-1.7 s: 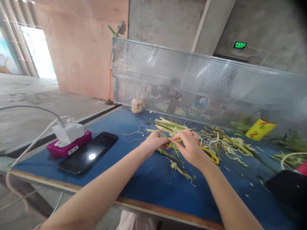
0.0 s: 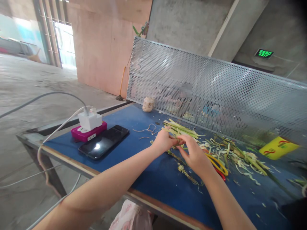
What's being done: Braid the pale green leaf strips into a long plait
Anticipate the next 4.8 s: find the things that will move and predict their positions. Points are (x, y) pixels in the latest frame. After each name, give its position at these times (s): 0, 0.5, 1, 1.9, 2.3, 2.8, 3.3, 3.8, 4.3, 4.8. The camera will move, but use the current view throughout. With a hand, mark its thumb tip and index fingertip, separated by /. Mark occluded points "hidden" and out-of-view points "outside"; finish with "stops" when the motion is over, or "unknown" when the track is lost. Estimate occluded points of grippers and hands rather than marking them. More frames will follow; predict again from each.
pale green leaf strip plait: (176, 139) (178, 136) (175, 128) (174, 127) (186, 137) (188, 144) (191, 144) (188, 137) (185, 136) (188, 135)
left hand: (180, 144)/(177, 130) (183, 133)/(174, 127) (171, 125)/(161, 119) (177, 127)/(158, 113) (188, 142)/(174, 119) (190, 148)/(181, 123) (193, 149)/(190, 125) (190, 137)/(180, 119) (185, 129)/(170, 118) (187, 134)/(175, 114)
right hand: (181, 146)/(177, 137) (177, 144)/(177, 146) (189, 145)/(192, 151) (188, 148)/(190, 155) (188, 139)/(186, 138) (194, 138)/(189, 139) (196, 135)/(196, 139) (186, 147)/(183, 134) (182, 139)/(186, 127) (185, 138)/(185, 130)

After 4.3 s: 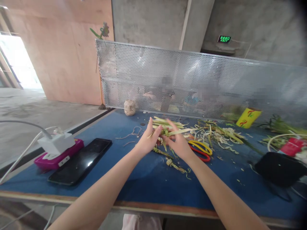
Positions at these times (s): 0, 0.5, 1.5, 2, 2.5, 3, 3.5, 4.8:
pale green leaf strip plait: (166, 132) (167, 131) (170, 130) (170, 132) (169, 136) (169, 132) (174, 128) (165, 130)
left hand: (163, 126)/(150, 118) (165, 130)/(152, 113) (163, 134)/(157, 117) (154, 117)/(150, 115) (161, 126)/(148, 121) (153, 119)/(139, 114) (170, 140)/(162, 126) (169, 135)/(150, 112)
right hand: (163, 136)/(165, 123) (164, 135)/(165, 126) (169, 131)/(167, 129) (172, 128)/(168, 128) (169, 133)/(167, 137) (169, 130)/(165, 135) (173, 128)/(174, 126) (171, 129)/(167, 125)

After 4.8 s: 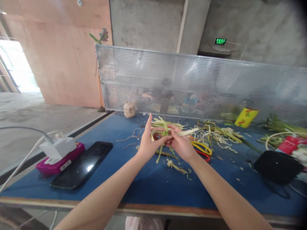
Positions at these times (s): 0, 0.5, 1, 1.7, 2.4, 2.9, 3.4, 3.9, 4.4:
pale green leaf strip plait: (166, 132) (166, 131) (162, 129) (168, 133) (173, 130) (173, 129) (169, 133) stops
left hand: (170, 137)/(150, 114) (167, 135)/(151, 116) (166, 132)/(151, 115) (167, 132)/(154, 116) (168, 133)/(158, 115) (170, 135)/(160, 117) (167, 134)/(159, 115) (163, 135)/(162, 115) (156, 127)/(150, 111)
right hand: (171, 131)/(168, 127) (176, 127)/(176, 125) (174, 129)/(168, 127) (164, 136)/(165, 131) (173, 128)/(175, 134) (175, 126)/(178, 132) (172, 130)/(168, 138) (169, 135)/(169, 139) (170, 131)/(166, 137)

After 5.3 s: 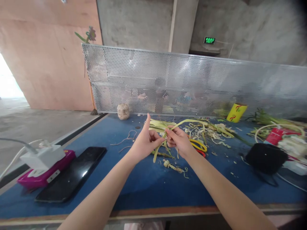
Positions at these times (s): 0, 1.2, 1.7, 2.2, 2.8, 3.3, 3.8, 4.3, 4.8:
left hand: (165, 139)/(148, 115) (166, 139)/(147, 114) (162, 136)/(137, 114) (162, 137)/(143, 119) (164, 139)/(154, 114) (160, 133)/(152, 119) (160, 132)/(152, 122) (162, 134)/(157, 122) (164, 140)/(151, 115)
right hand: (167, 130)/(167, 131) (162, 137)/(162, 126) (165, 136)/(162, 124) (162, 141)/(157, 131) (175, 126)/(171, 136) (175, 127)/(168, 126) (160, 137)/(160, 136) (163, 138)/(163, 138) (168, 130)/(163, 129)

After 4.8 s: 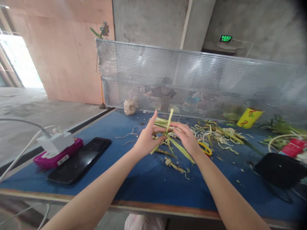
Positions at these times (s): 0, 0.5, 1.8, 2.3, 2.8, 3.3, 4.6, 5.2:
left hand: (166, 138)/(156, 111) (171, 140)/(163, 113) (167, 140)/(159, 113) (162, 136)/(156, 112) (156, 129)/(155, 113) (166, 142)/(160, 121) (164, 136)/(147, 112) (167, 140)/(157, 115)
right hand: (172, 129)/(167, 127) (170, 131)/(167, 130) (164, 135)/(160, 131) (163, 136)/(165, 139) (167, 131)/(167, 137) (167, 135)/(168, 135) (168, 131)/(166, 130) (172, 127)/(172, 130)

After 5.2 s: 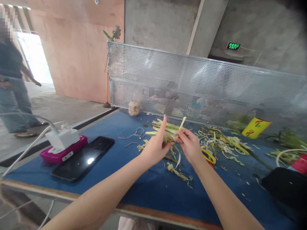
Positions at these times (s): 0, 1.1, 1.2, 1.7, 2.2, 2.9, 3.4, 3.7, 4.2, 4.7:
pale green leaf strip plait: (175, 138) (165, 133) (164, 133) (164, 134) (168, 135) (168, 133) (167, 135) (172, 139) (163, 135) (172, 141)
left hand: (172, 144)/(164, 118) (168, 135)/(158, 116) (166, 132)/(153, 119) (165, 134)/(147, 115) (166, 138)/(155, 114) (166, 136)/(150, 112) (162, 140)/(156, 115) (170, 144)/(164, 117) (159, 138)/(148, 113) (170, 152)/(167, 121)
right hand: (178, 131)/(178, 134) (171, 139)/(170, 139) (169, 140)/(171, 131) (167, 142)/(163, 142) (172, 135)/(170, 134) (169, 136)/(170, 135) (172, 138)/(169, 139) (174, 137)/(172, 139) (175, 141)/(173, 143) (175, 137)/(172, 135)

